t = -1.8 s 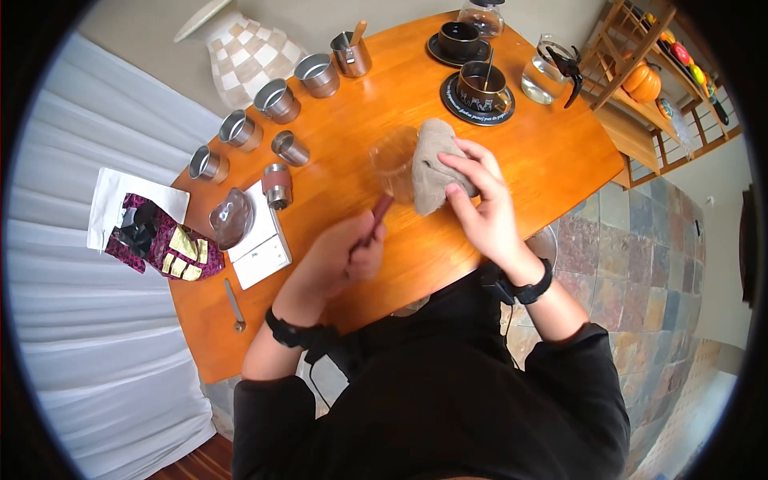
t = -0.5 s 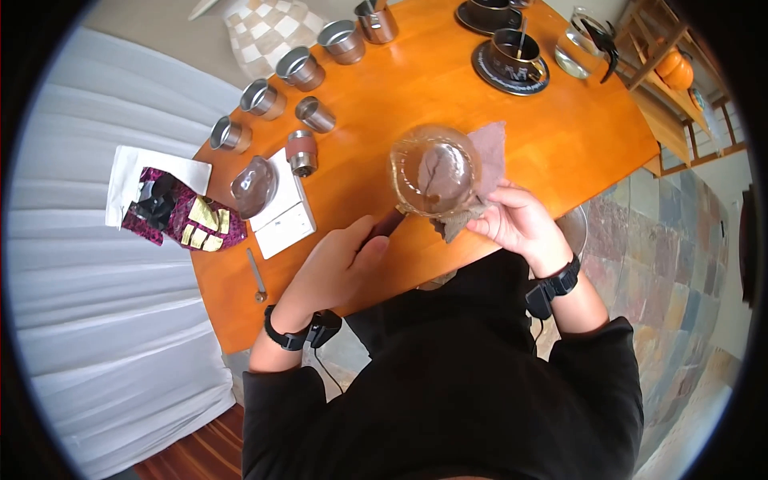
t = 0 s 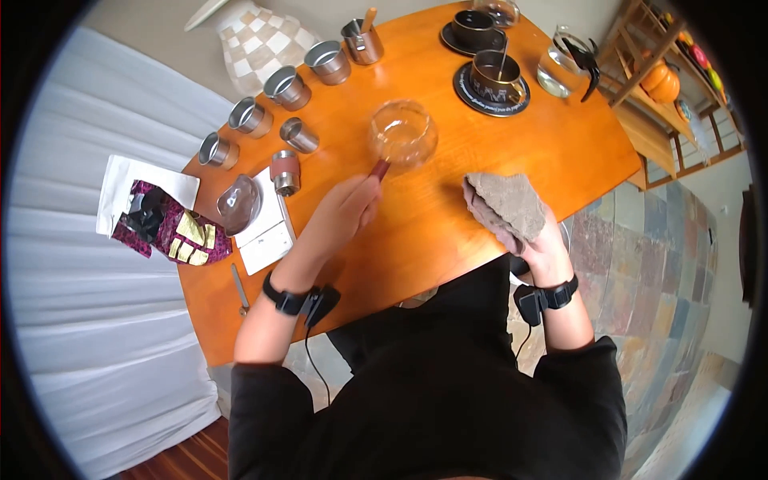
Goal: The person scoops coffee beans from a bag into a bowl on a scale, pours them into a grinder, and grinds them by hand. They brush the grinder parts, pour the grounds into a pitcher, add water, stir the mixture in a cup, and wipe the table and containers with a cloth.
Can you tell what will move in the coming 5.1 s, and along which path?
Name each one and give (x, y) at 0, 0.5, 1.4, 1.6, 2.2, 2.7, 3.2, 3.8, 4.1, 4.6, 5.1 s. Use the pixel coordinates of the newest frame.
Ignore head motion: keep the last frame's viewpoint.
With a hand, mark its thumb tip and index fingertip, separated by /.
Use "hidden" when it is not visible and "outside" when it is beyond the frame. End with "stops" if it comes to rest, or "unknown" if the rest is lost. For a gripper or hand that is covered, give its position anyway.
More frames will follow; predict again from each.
glass pitcher with red wooden handle: (402, 136) (407, 83) stops
gray-brown cloth: (505, 208) (498, 204) (426, 192) (343, 271) (304, 291) (255, 334) (220, 318) (217, 318) (224, 342) (347, 282) (431, 197)
slim grinder crank handle: (239, 289) (239, 289) hidden hidden (231, 297) (210, 367) (194, 396) (214, 400) (211, 413) (216, 307) (223, 281)
left hand: (370, 178)/(375, 202) (392, 105)/(402, 120) (297, 181)/(266, 165) (282, 181)/(267, 169) (241, 306)/(235, 314) (212, 357)/(208, 365) (198, 389)/(196, 393) (216, 394)/(216, 397) (211, 401)/(212, 404) (238, 318)/(232, 318) (255, 304)/(245, 292)
right hand: (509, 185)/(479, 174) (523, 190)/(495, 187) (439, 195)/(432, 184) (376, 287)/(352, 277) (329, 308)/(310, 303) (272, 340)/(266, 335) (233, 323)/(231, 318) (234, 326)/(222, 312) (247, 351)/(236, 343) (361, 287)/(352, 276) (445, 226)/(441, 197)

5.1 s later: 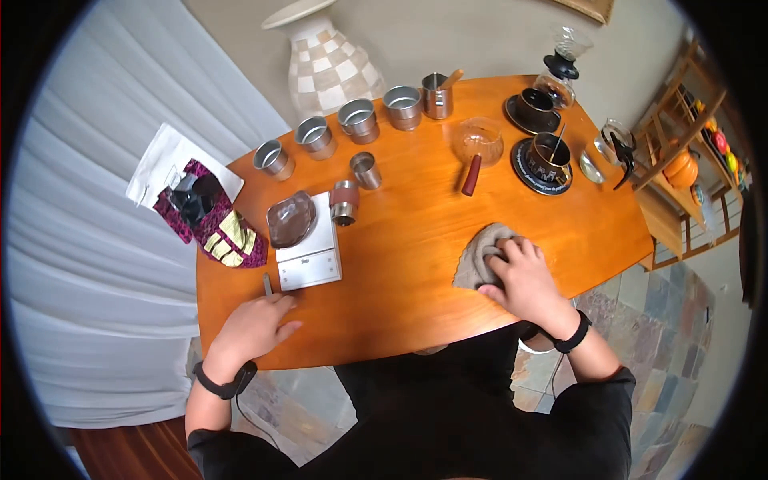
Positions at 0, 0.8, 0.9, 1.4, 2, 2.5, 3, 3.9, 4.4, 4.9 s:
gray-brown cloth: (484, 257) (504, 279) (502, 278) (476, 236) (472, 281) (460, 282) (475, 285) (480, 256) (465, 273) (497, 247)
steel cup with brown base: (403, 108) (406, 108) (404, 103) (442, 234) (439, 309) (433, 277) (441, 279) (444, 304) (422, 270) (456, 304)
left hand: (294, 322)/(285, 307) (421, 113)/(401, 82) (415, 107)/(399, 80) (457, 257)/(447, 188) (431, 323)/(422, 240) (419, 281)/(424, 255) (412, 291)/(422, 254) (456, 324)/(446, 274) (424, 291)/(404, 236) (473, 351)/(407, 249)
right hand: (490, 284)/(492, 259) (520, 297)/(510, 281) (520, 291)/(511, 278) (485, 261)/(490, 220) (483, 261)/(425, 268) (440, 309)/(468, 243) (448, 332)/(488, 245) (487, 260)/(474, 234) (453, 294)/(469, 251) (501, 260)/(470, 240)

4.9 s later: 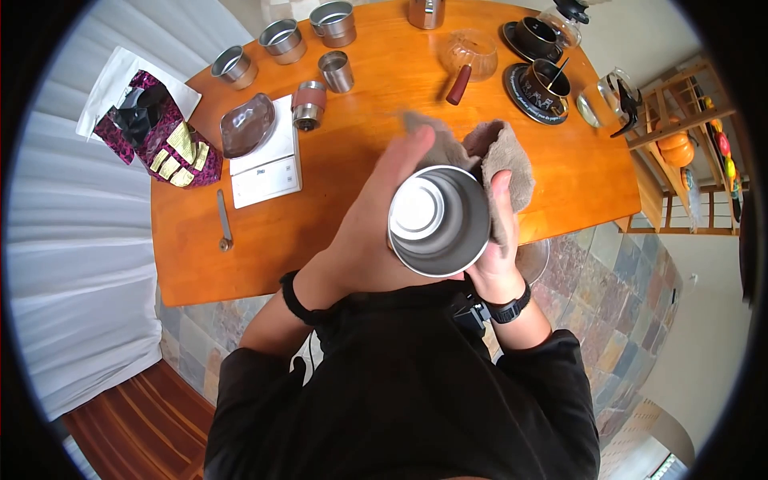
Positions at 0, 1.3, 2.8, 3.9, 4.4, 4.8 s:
gray-brown cloth: (492, 158) (453, 218) (442, 149) (421, 146) (418, 146) (414, 150)
steel cup with brown base: (438, 221) (418, 186) (389, 16) stops
steel cup with brown base: (334, 25) (334, 25) hidden outside (308, 128) (309, 183)
left hand: (457, 280)/(385, 137) (418, 253)/(432, 148) (406, 22)/outside outside (301, 166)/(280, 81) (317, 211)/(281, 135)
right hand: (499, 173)/(458, 148) (468, 205)/(444, 192) (454, 133)/(419, 134) (430, 135)/(403, 130) (427, 137)/(400, 131) (421, 140)/(400, 134)

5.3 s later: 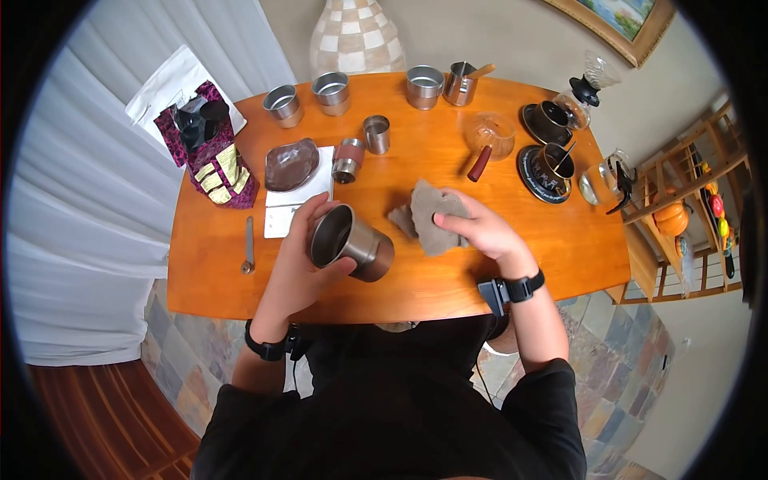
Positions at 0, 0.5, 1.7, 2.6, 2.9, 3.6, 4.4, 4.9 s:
gray-brown cloth: (432, 217) (398, 251) (464, 281) (477, 250) (477, 253) (473, 269) (447, 285) (479, 300)
steel cup with brown base: (352, 244) (357, 242) (403, 274) (417, 265) (418, 260) (420, 285) (390, 64) (394, 69)
left hand: (354, 264)/(326, 194) (361, 252)/(323, 186) (343, 270)/(374, 211) (413, 307)/(411, 204) (437, 301)/(413, 211) (428, 337)/(411, 233) (398, 80)/(355, 29) (396, 83)/(386, 46)
right hand: (435, 217)/(422, 200) (405, 287)/(403, 218) (494, 262)/(430, 211) (466, 232)/(423, 218) (458, 219)/(435, 196) (439, 258)/(432, 221) (445, 289)/(445, 252) (477, 303)/(473, 268)

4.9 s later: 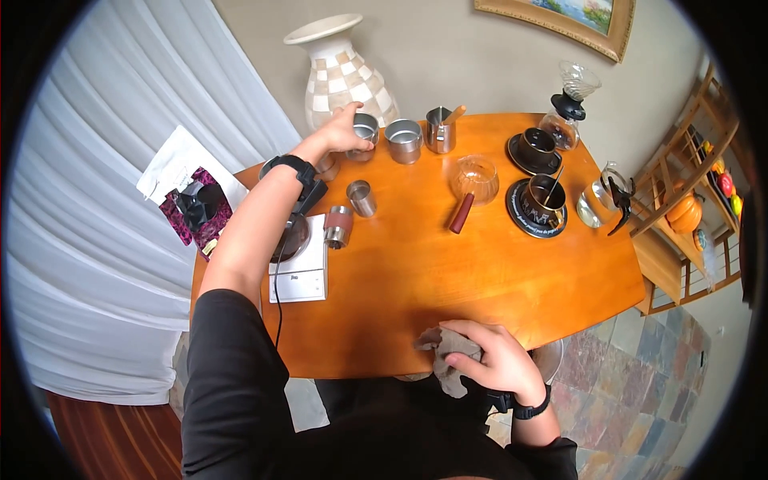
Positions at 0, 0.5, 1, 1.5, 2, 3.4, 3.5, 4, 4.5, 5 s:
gray-brown cloth: (452, 356) (453, 347) (440, 343) (474, 323) (394, 325) (378, 302) (389, 325) (346, 308) (366, 321) (329, 329)
steel cup with brown base: hidden hidden (320, 160) (316, 172) (359, 329) (419, 304) (426, 309) (383, 305) (401, 341) (335, 327)
left hand: (372, 144)/(360, 107) (365, 158)/(364, 125) (329, 170)/(325, 140) (307, 186)/(312, 121) (373, 360)/(362, 270) (376, 325)/(376, 271) (338, 323)/(376, 286) (321, 307)/(366, 279) (347, 374)/(360, 302) (322, 315)/(336, 294)
right hand: (449, 359)/(446, 326) (456, 357)/(454, 319) (447, 364)/(447, 313) (474, 329)/(490, 306) (377, 368)/(386, 312) (396, 332)/(427, 264) (416, 333)/(424, 267) (390, 347)/(421, 267) (397, 383)/(402, 282) (346, 371)/(356, 268)

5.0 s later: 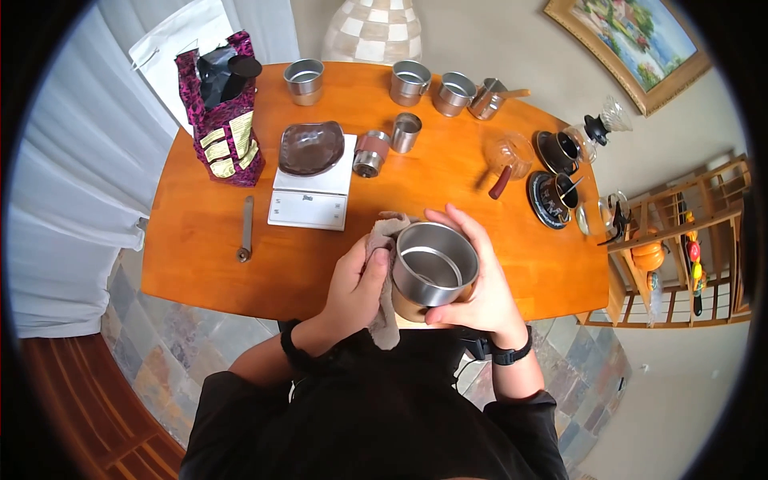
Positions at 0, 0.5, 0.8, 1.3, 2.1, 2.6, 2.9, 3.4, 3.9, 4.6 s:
gray-brown cloth: (384, 270) (327, 247) (310, 258) (300, 271) (470, 258) (490, 298) (483, 301) (481, 308) (483, 314) (561, 242)
steel cup with brown base: (431, 270) (377, 75) (353, 84) (349, 85) (397, 74) (367, 86) (363, 81) stops
steel cup with brown base: (305, 82) (305, 82) (305, 82) (305, 82) (305, 82) (308, 82) (310, 82) (313, 83) (303, 85) (471, 230)
left hand: (384, 252)/(397, 230) (328, 251)/(332, 234) (311, 269)/(317, 249) (301, 285)/(305, 258) (451, 255)/(462, 204) (363, 102)/(377, 62) (358, 97)/(372, 57) (331, 96)/(330, 63) (308, 89)/(315, 60) (454, 234)/(486, 164)
right hand: (422, 324)/(450, 206) (362, 97)/(379, 45) (351, 101)/(353, 58) (353, 99)/(351, 56) (464, 280)/(484, 214) (491, 318)/(500, 273) (486, 324)/(492, 275) (482, 332)/(484, 312) (488, 332)/(484, 320) (539, 274)/(536, 259)

